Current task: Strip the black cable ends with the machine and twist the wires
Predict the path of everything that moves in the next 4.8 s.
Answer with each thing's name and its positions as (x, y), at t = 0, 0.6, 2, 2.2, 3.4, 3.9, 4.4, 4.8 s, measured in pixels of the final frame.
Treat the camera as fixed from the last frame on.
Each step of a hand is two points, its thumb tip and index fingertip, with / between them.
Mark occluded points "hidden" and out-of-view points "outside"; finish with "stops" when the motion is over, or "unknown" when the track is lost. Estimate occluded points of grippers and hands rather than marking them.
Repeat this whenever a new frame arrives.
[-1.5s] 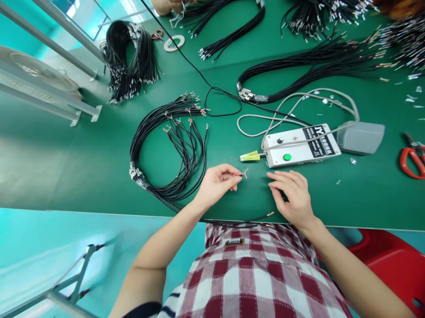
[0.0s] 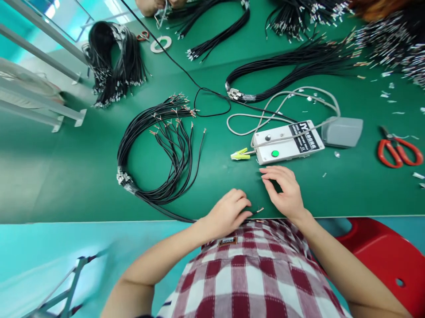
black cable: (189, 220) (186, 221) (188, 221) (188, 223) (179, 201) (181, 200) (180, 200) (193, 190)
left hand: (245, 206)/(246, 204) (244, 189)/(239, 193) (238, 182)/(236, 185) (235, 186)/(238, 189) (228, 157)/(225, 160) (228, 155)/(228, 158) (226, 157)/(225, 159) (191, 138)/(187, 137)
right hand: (265, 180)/(262, 179) (262, 181)/(260, 178) (241, 185)/(242, 190) (242, 186)/(241, 189) (243, 149)/(245, 157) (247, 154)/(244, 151) (284, 165)/(278, 163) (272, 180)/(270, 179)

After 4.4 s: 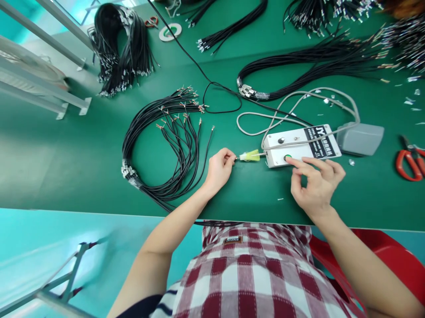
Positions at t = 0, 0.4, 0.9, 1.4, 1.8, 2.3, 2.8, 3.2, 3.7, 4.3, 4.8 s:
black cable: (188, 201) (202, 190) hidden hidden hidden hidden hidden hidden hidden hidden hidden
black cable: hidden hidden hidden hidden (240, 190) (200, 206) stops
black cable: hidden hidden hidden hidden (242, 196) (241, 215) stops
black cable: hidden hidden hidden hidden (243, 201) (237, 219) stops
left hand: (235, 157)/(234, 160) (200, 136)/(196, 134) (219, 206)/(228, 209) (217, 234)/(223, 232) (226, 204)/(231, 199) (255, 187)/(252, 184) (253, 181)/(250, 184) (250, 180)/(249, 185) stops
right hand: (296, 171)/(291, 168) (283, 185)/(282, 184) (278, 186)/(274, 184) (277, 190)/(272, 189) (285, 186)/(282, 185) (258, 205)/(252, 204) (255, 177)/(254, 175) (254, 177)/(253, 180) (258, 177)/(257, 178) (257, 183)/(255, 179) (255, 183)/(254, 184)

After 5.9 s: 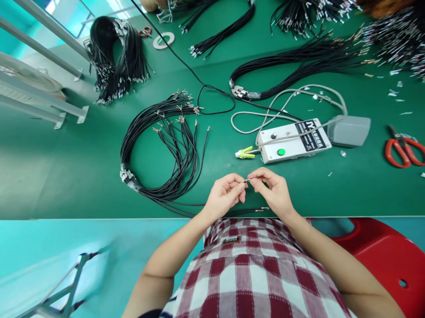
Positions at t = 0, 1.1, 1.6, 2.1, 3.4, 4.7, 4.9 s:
black cable: (194, 205) (198, 204) (196, 206) (187, 208) (183, 203) hidden hidden
black cable: (239, 210) (239, 210) (239, 210) (239, 210) (239, 210) (203, 215) (198, 213)
left hand: (249, 182)/(245, 187) (243, 175)/(243, 176) (241, 172)/(240, 177) (238, 168)/(235, 173) (232, 154)/(233, 158) (257, 206)/(256, 205) (255, 193)/(253, 195)
right hand: (250, 178)/(249, 179) (244, 177)/(245, 180) (255, 172)/(253, 172) (249, 165)/(247, 165) (284, 169)/(285, 167) (272, 182)/(269, 178) (267, 181)/(264, 178)

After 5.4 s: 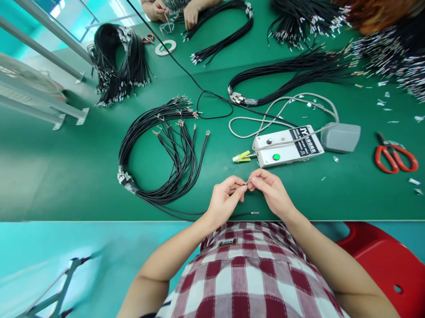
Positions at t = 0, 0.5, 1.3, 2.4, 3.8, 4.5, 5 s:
black cable: (196, 214) (195, 213) (197, 212) (200, 213) (189, 215) (185, 214) (184, 215)
left hand: (249, 185)/(246, 189) (248, 183)/(243, 186) (246, 182)/(240, 184) (248, 182)/(245, 182) (242, 177)/(238, 181) (240, 177)/(236, 181) (236, 178)/(236, 181)
right hand: (251, 178)/(250, 182) (251, 177)/(248, 179) (243, 177)/(244, 180) (246, 184)/(245, 189) (253, 180)/(251, 175) (244, 180)/(239, 171) (250, 176)/(249, 176)

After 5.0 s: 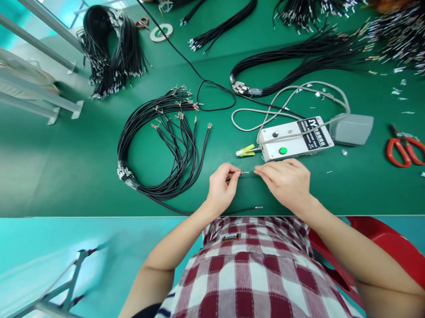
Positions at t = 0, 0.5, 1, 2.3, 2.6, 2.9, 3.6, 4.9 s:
black cable: (187, 212) (178, 211) (174, 205) (171, 208) (198, 188) hidden hidden hidden
black cable: (232, 212) (232, 212) (232, 212) (232, 212) (232, 212) (232, 212) (193, 212) (196, 211)
left hand: (240, 172)/(240, 176) (233, 164)/(232, 167) (232, 154)/(229, 157) (225, 154)/(223, 157) (199, 140)/(192, 131) (199, 141)/(191, 135) (248, 179)/(244, 178) (248, 179)/(244, 175)
right hand: (255, 170)/(254, 171) (252, 156)/(249, 156) (250, 145)/(251, 155) (288, 161)/(284, 157) (272, 181)/(269, 179) (272, 181)/(268, 177) (256, 182)/(249, 171) (241, 179)/(242, 181)

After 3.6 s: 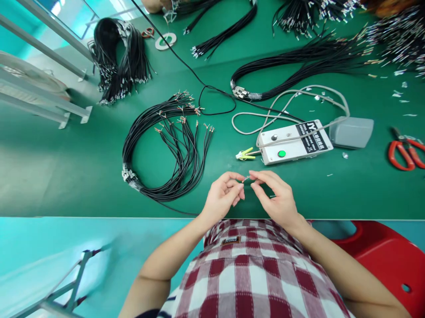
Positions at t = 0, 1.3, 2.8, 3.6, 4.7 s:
black cable: (193, 214) (196, 213) (197, 209) (178, 211) (179, 203)
left hand: (247, 182)/(243, 180) (247, 182)/(243, 177) (242, 177)/(241, 181) (232, 164)/(229, 169) (233, 156)/(232, 159)
right hand: (255, 185)/(248, 174) (239, 182)/(242, 183) (249, 178)/(248, 180) (251, 152)/(248, 154) (289, 164)/(286, 160)

